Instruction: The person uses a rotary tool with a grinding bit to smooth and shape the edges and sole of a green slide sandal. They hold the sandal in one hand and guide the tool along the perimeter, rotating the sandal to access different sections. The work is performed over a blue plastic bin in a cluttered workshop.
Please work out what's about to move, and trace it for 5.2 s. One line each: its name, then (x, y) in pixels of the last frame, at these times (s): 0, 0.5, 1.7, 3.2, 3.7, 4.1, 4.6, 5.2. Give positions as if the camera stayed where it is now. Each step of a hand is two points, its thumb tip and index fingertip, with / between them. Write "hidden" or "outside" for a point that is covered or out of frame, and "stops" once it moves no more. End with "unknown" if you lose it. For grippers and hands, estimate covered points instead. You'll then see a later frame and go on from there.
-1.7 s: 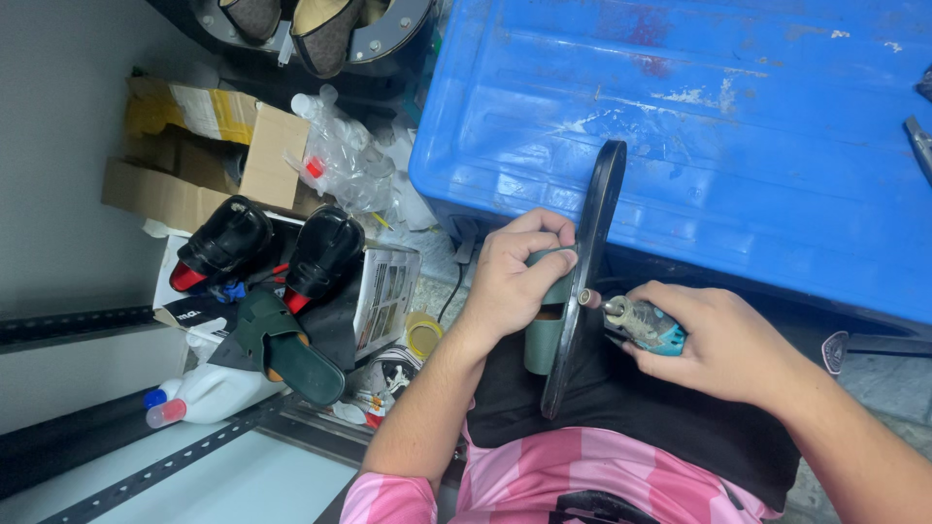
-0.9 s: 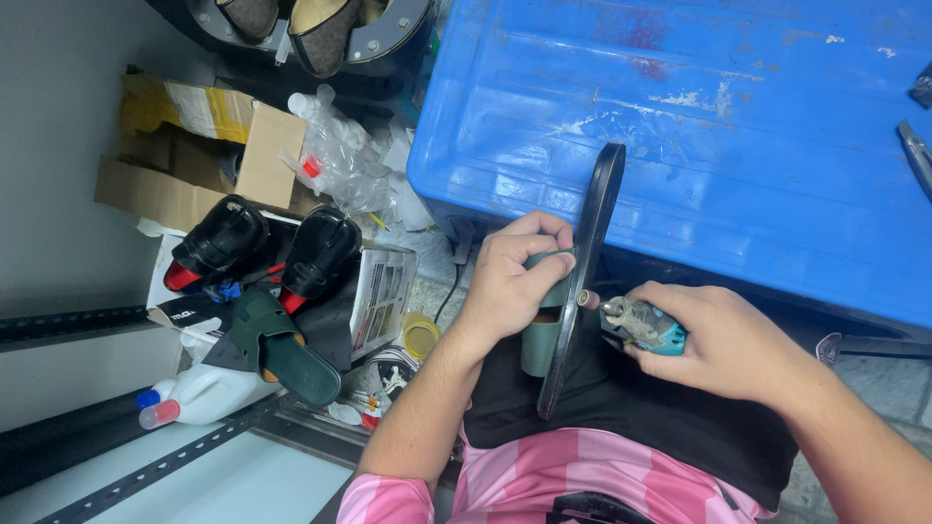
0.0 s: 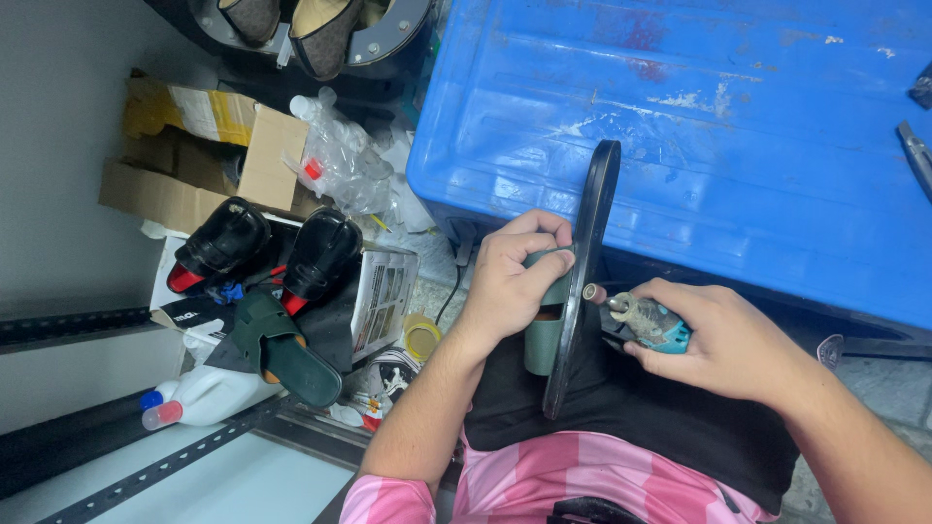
green slide sandal: (575, 279) (573, 271) (573, 271) (574, 271) (575, 270) (576, 270) (574, 268) (588, 234)
teal rotary tool: (654, 323) (653, 319) (642, 342) (647, 329) (644, 341) (656, 322) (645, 339) (724, 312)
left hand: (566, 257)/(561, 264) (565, 247)/(563, 252) (566, 245)/(564, 251) (567, 244)/(567, 250) (566, 246)/(566, 252) (567, 245)/(567, 251) (566, 244)/(564, 250) (587, 194)/(570, 202)
right hand: (626, 358)/(624, 309) (622, 349)/(623, 300) (618, 372)/(615, 324) (629, 362)/(619, 312) (625, 374)/(615, 323) (628, 355)/(628, 306) (622, 371)/(618, 324) (677, 333)/(692, 292)

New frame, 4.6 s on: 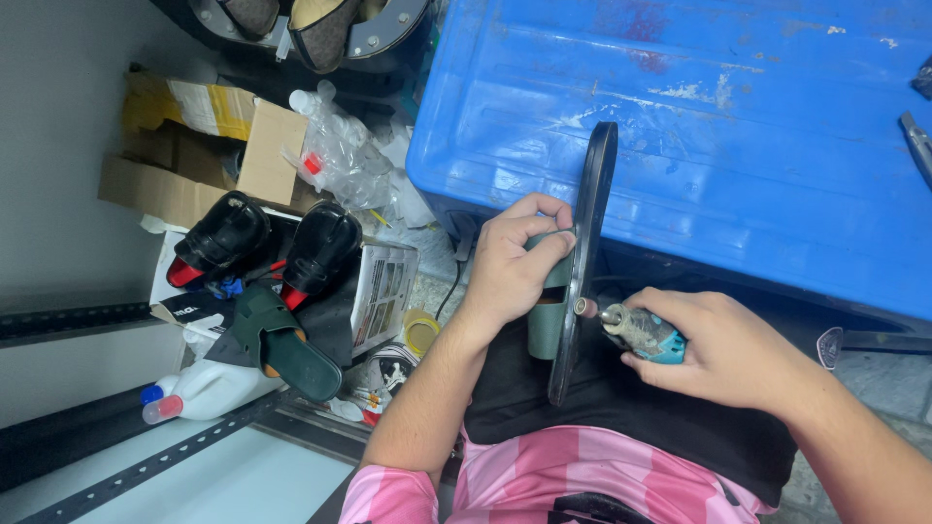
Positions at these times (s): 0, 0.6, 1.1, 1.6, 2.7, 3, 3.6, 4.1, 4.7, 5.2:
green slide sandal: (575, 263) (589, 229) (590, 201) (568, 169) (551, 176) (542, 221) (553, 227) (618, 228) (664, 206) (662, 170)
teal rotary tool: (647, 335) (726, 307) (752, 294) (779, 215) (821, 158) (810, 164) (813, 165) (867, 108) stops
left hand: (567, 239)/(565, 245) (588, 188)/(571, 197) (597, 133)/(558, 147) (730, 296)/(696, 245) (500, 156)/(518, 176) (462, 197)/(492, 227) (479, 191)/(496, 236) (541, 226)/(545, 256) (598, 249)/(564, 271) (654, 244)/(647, 192)
right hand: (623, 366)/(619, 319) (678, 329)/(694, 287) (716, 285)/(729, 250) (787, 155)/(774, 137) (784, 164)/(854, 81) (776, 176)/(841, 85) (767, 180)/(853, 87) (753, 161)/(824, 53) (767, 168)/(750, 71) (786, 120)/(798, 35)

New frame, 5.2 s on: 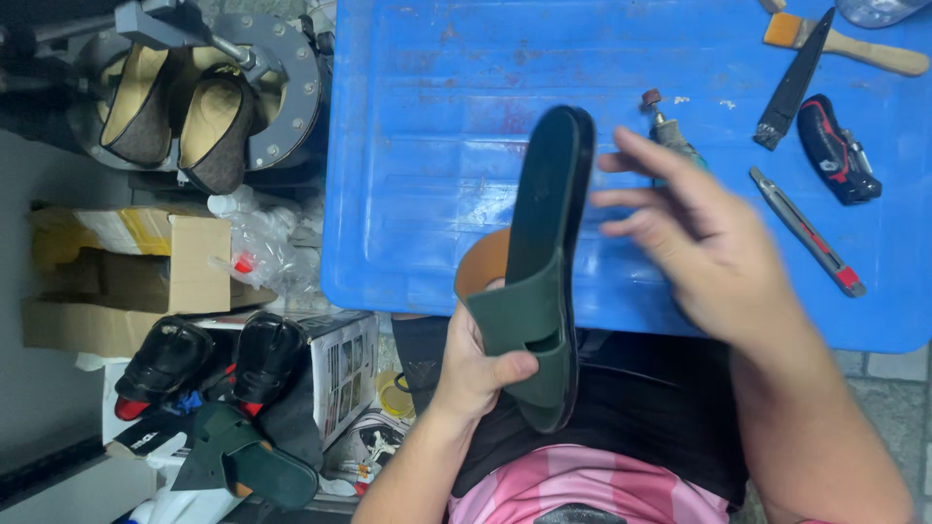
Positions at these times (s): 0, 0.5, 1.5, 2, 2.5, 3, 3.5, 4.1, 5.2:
green slide sandal: (539, 277) (471, 233) (433, 252) (432, 254) (434, 255) (436, 256) (437, 258) (439, 259) (456, 250)
grey and red snap-off utility knife: (805, 231) (784, 217) (615, 335) (612, 348) (603, 354) (599, 355) (597, 356) (598, 354) (573, 329)
left hand: (540, 360)/(539, 282) (492, 308)/(483, 248) (472, 324)/(451, 261) (482, 338)/(462, 276) (474, 337)/(471, 280) (480, 342)/(472, 283) (482, 342)/(475, 289) (488, 342)/(474, 285) (486, 305)/(482, 261)
right hand: (634, 221)/(628, 141) (780, 231)/(796, 208) (592, 339)/(579, 299) (594, 350)/(578, 310) (594, 355)/(578, 316) (595, 357)/(580, 320) (592, 356)/(577, 320) (591, 358)/(576, 320) (567, 333)/(552, 300)

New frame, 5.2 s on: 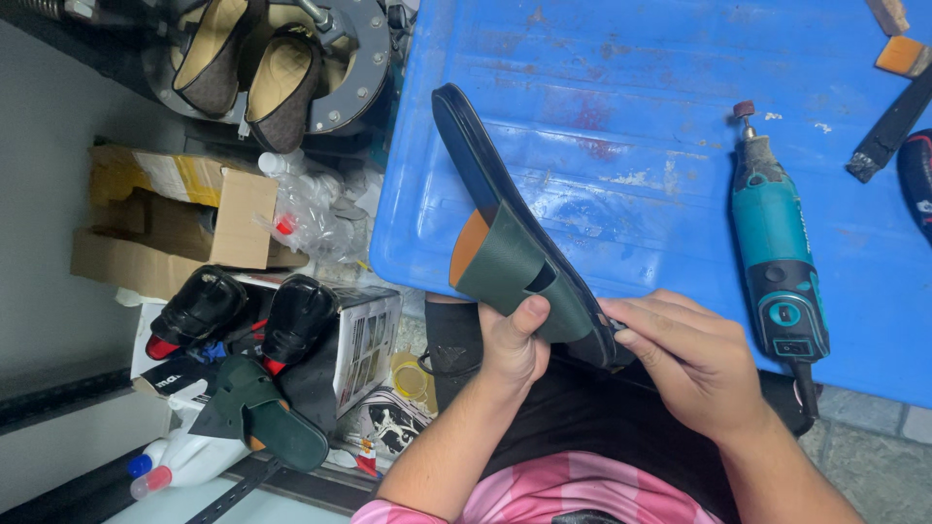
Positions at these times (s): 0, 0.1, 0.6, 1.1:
left hand: (539, 297)/(535, 254) (541, 299)/(538, 253) (547, 304)/(540, 257) (556, 314)/(542, 266)

